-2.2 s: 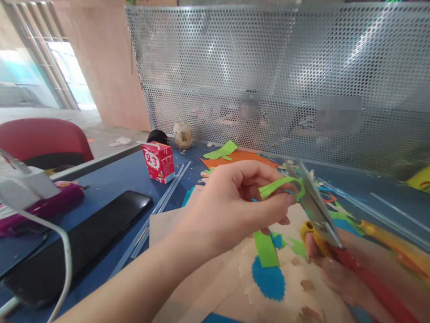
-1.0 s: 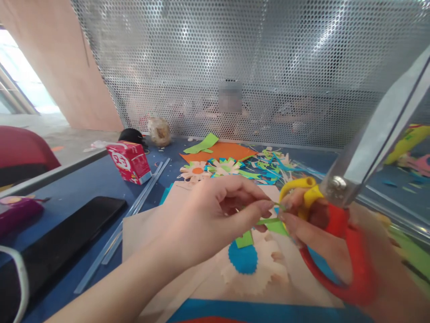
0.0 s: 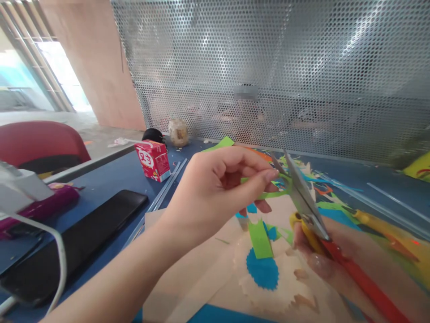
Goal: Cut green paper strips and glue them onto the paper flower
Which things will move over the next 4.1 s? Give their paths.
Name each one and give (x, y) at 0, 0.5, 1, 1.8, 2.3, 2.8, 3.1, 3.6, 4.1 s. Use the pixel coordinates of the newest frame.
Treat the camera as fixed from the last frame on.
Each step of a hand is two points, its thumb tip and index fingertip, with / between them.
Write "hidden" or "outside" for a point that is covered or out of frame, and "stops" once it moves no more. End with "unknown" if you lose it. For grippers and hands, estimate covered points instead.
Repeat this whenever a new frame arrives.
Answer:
red and yellow scissors: (318, 231) (318, 230) (319, 231) (319, 232) (317, 233) (352, 204) (374, 202) (375, 207) (381, 205)
thin green paper strip: (283, 187) (282, 187) (285, 188) (281, 187) (273, 188) (295, 209) (301, 220) (301, 229) (304, 227)
left hand: (277, 176)/(278, 179) (276, 173)/(276, 178) (277, 174)/(276, 178) (270, 175)/(274, 179) (262, 178)/(267, 181) (285, 194)/(288, 199) (298, 208)/(298, 214) (301, 213)/(299, 219) (316, 214)/(302, 215)
right hand: (291, 244)/(298, 248) (291, 242)/(299, 250) (289, 247)/(301, 250) (292, 246)/(313, 263) (305, 246)/(320, 265) (303, 216)/(308, 224) (304, 221)/(315, 221) (308, 230)/(315, 228) (307, 224)/(314, 226)

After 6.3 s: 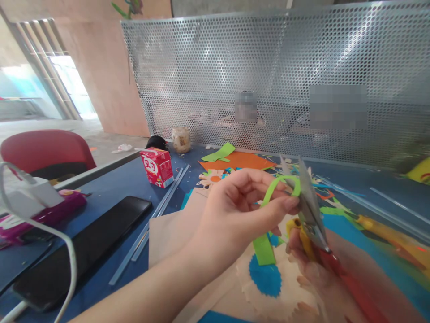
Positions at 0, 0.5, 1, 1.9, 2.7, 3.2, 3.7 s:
red and yellow scissors: (319, 242) (320, 241) (339, 235) (392, 217) (386, 221) (328, 237) hidden
thin green paper strip: (282, 179) (283, 179) (290, 200) (307, 244) (306, 241) (294, 202) (289, 199)
left hand: (301, 201)/(286, 196) (300, 202)/(285, 195) (316, 226)/(293, 210) (325, 232)/(309, 235) (313, 223)/(307, 232) (290, 186)/(285, 195) (287, 184)/(281, 192)

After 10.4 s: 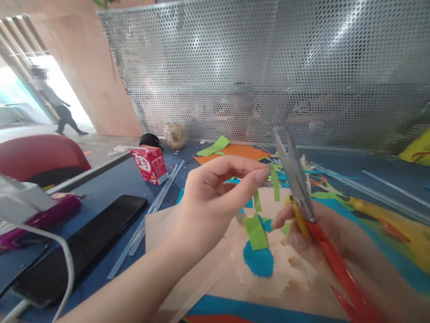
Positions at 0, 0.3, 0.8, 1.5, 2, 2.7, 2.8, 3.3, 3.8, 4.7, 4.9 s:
red and yellow scissors: (308, 215) (301, 217) (297, 221) (297, 223) (358, 196) (367, 194) (364, 195) (353, 197) (348, 199) (361, 197) (357, 195)
thin green paper strip: (274, 178) (269, 172) (258, 164) (256, 163) (284, 195) (293, 198) (287, 193) (283, 201) (281, 206) (286, 195) (287, 196)
left hand: (266, 171)/(266, 174) (260, 165)/(259, 170) (248, 155)/(250, 161) (246, 156)/(251, 160) (278, 187)/(277, 194) (287, 189)/(292, 197) (298, 203)/(292, 209) (288, 208)/(285, 218) (277, 212)/(286, 220) (294, 204)/(288, 212) (288, 199)/(288, 196)
right hand: (283, 229)/(285, 226) (275, 233)/(278, 234) (273, 237)/(275, 237) (271, 236)/(284, 242) (289, 218)/(303, 217) (291, 212)/(305, 211) (291, 213)/(304, 213) (290, 215)/(301, 215) (290, 220)/(301, 215) (295, 217)/(307, 218) (291, 215)/(305, 216)

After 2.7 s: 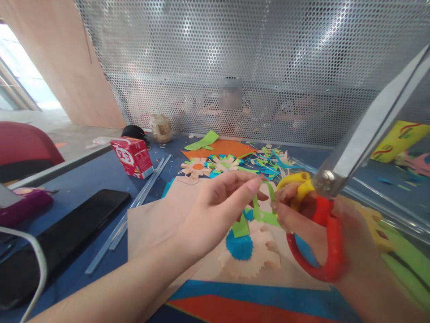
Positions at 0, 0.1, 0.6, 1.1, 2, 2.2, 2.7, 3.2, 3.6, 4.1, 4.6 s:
red and yellow scissors: (327, 184) (325, 185) (317, 187) (313, 188) (324, 186) (320, 185) (308, 187) (283, 184) (285, 209) (294, 235) (294, 235)
thin green paper strip: (269, 189) (265, 185) (261, 192) (259, 196) (264, 186) (265, 188) (263, 190) (250, 188) (246, 196) (255, 205) (257, 192)
left hand: (263, 181)/(268, 188) (272, 193)/(268, 199) (264, 198)/(262, 207) (255, 202)/(262, 209) (269, 194)/(265, 202) (264, 190)/(265, 187) (257, 185)/(264, 188) (245, 186)/(248, 182) (245, 193)/(243, 189) (257, 206)/(254, 201) (247, 200)/(248, 197)
right hand: (267, 202)/(280, 201) (267, 203)/(279, 202) (267, 204)/(276, 205) (266, 209)/(276, 205) (271, 206)/(281, 207) (268, 205)/(280, 206) (266, 207)/(275, 205) (264, 194)/(273, 195) (278, 205)/(284, 206) (252, 201)/(253, 204) (263, 184)/(263, 189)

